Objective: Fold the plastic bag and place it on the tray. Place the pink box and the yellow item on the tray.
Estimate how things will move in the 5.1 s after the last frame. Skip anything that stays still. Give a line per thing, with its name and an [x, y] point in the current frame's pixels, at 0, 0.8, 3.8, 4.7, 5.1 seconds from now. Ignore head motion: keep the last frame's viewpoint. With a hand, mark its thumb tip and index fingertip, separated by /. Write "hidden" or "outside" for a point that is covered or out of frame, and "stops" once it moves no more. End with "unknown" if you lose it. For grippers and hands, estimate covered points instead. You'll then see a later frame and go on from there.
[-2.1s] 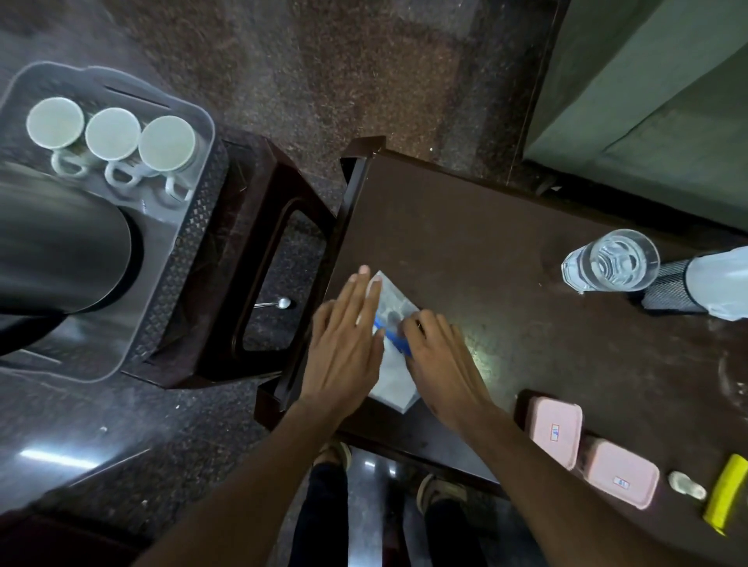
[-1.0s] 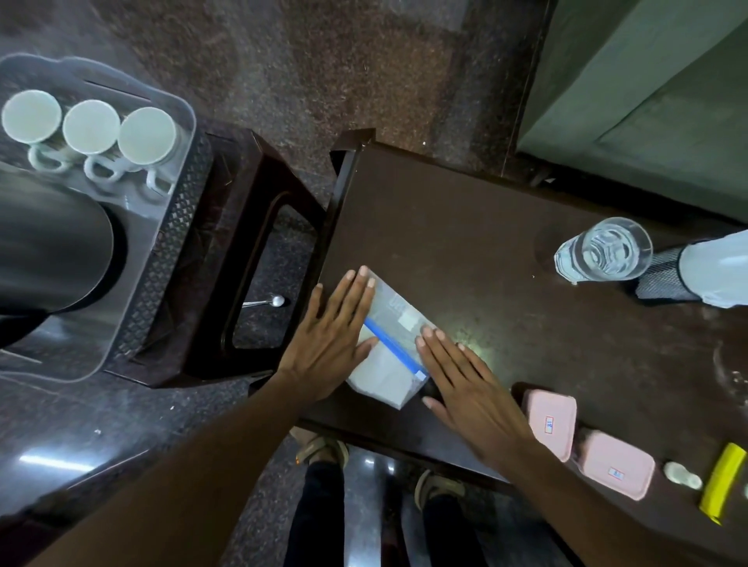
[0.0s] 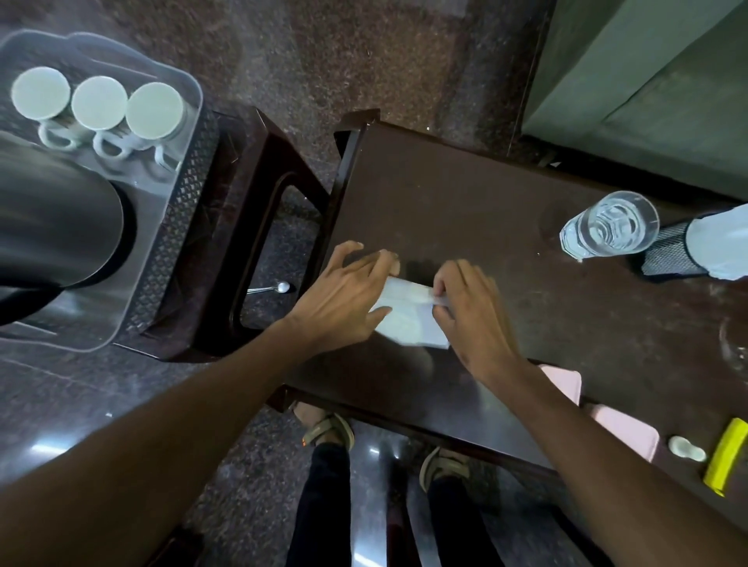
pink lidded box: [563, 382] [563, 382] [563, 382] [563, 382] [550, 393]
left hand: [382, 310]/[388, 273] [388, 346]/[384, 295] unknown
right hand: [443, 305]/[440, 295] [453, 373]/[433, 345] unknown

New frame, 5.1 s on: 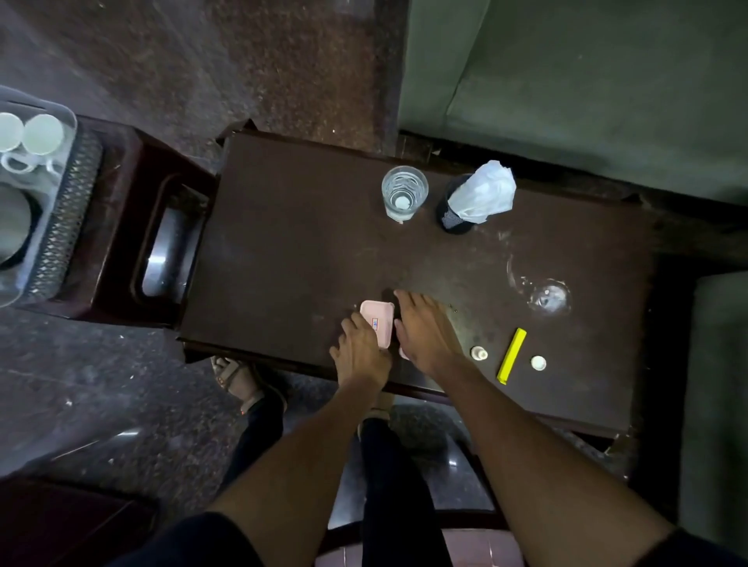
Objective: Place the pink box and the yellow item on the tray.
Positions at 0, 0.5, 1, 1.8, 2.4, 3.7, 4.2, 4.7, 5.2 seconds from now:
pink lidded box: [376, 321] [303, 261] outside [28, 198] stops
pink lidded box: [404, 352] [404, 352] [404, 352] [404, 352] [404, 352] [224, 214] outside outside outside
left hand: [384, 353]/[363, 326] [296, 282]/[291, 266] outside [18, 226]/[28, 212] [181, 261]/[178, 241] [227, 241]/[218, 231] outside outside [184, 261]/[177, 253]
right hand: [400, 327]/[399, 295] [327, 248]/[315, 236] [11, 151]/[1, 131] [45, 198]/[44, 197] [293, 252]/[270, 233] [252, 214]/[237, 185] outside [10, 261]/[8, 245] [265, 268]/[246, 248]

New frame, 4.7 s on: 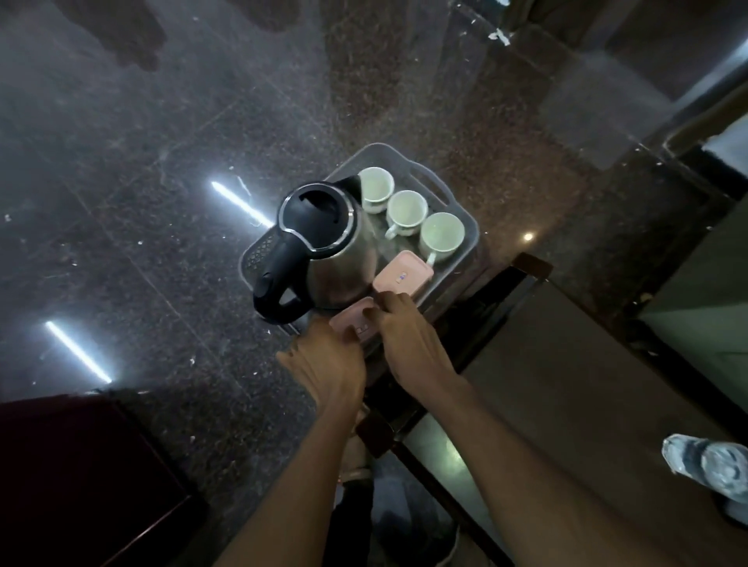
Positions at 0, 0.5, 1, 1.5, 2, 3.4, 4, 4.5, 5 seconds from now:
pink lidded box: [354, 320] [370, 329] stops
yellow stick-shaped item: hidden outside outside outside outside [408, 325] [382, 300] [357, 298] [357, 298]
left hand: [339, 330]/[336, 335] [527, 445]/[526, 433] outside outside outside [405, 363]/[411, 340] [361, 328]/[373, 308] [486, 408]/[486, 385] outside
right hand: [364, 333]/[367, 314] [583, 488]/[570, 451] outside outside outside [443, 318]/[447, 310] [414, 296]/[402, 285] [523, 408]/[513, 393] outside

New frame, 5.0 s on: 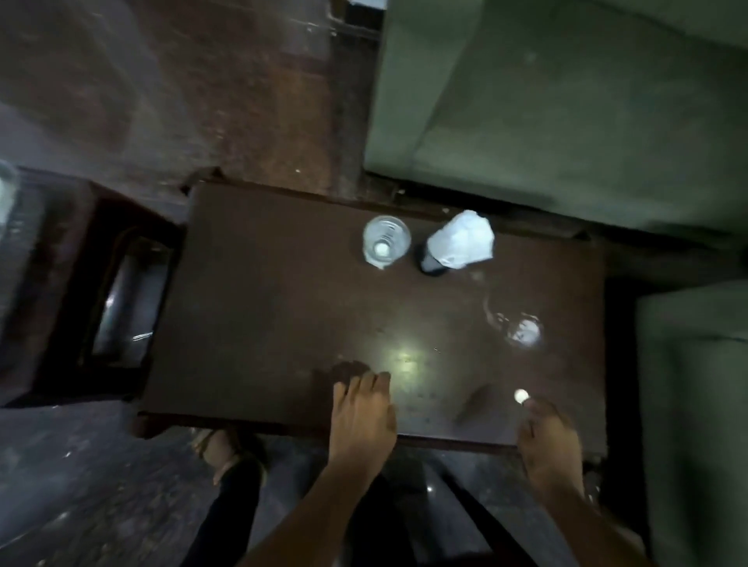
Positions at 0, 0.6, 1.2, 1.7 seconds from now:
small white round-topped bottle: [521, 396] [521, 396] [499, 387] [253, 251]
left hand: [391, 401]/[390, 374] [483, 424]/[485, 392] [501, 393]/[505, 402] [240, 262]/[247, 262]
right hand: [536, 433]/[528, 412] [533, 416]/[542, 395] [510, 385]/[510, 383] [254, 253]/[248, 246]

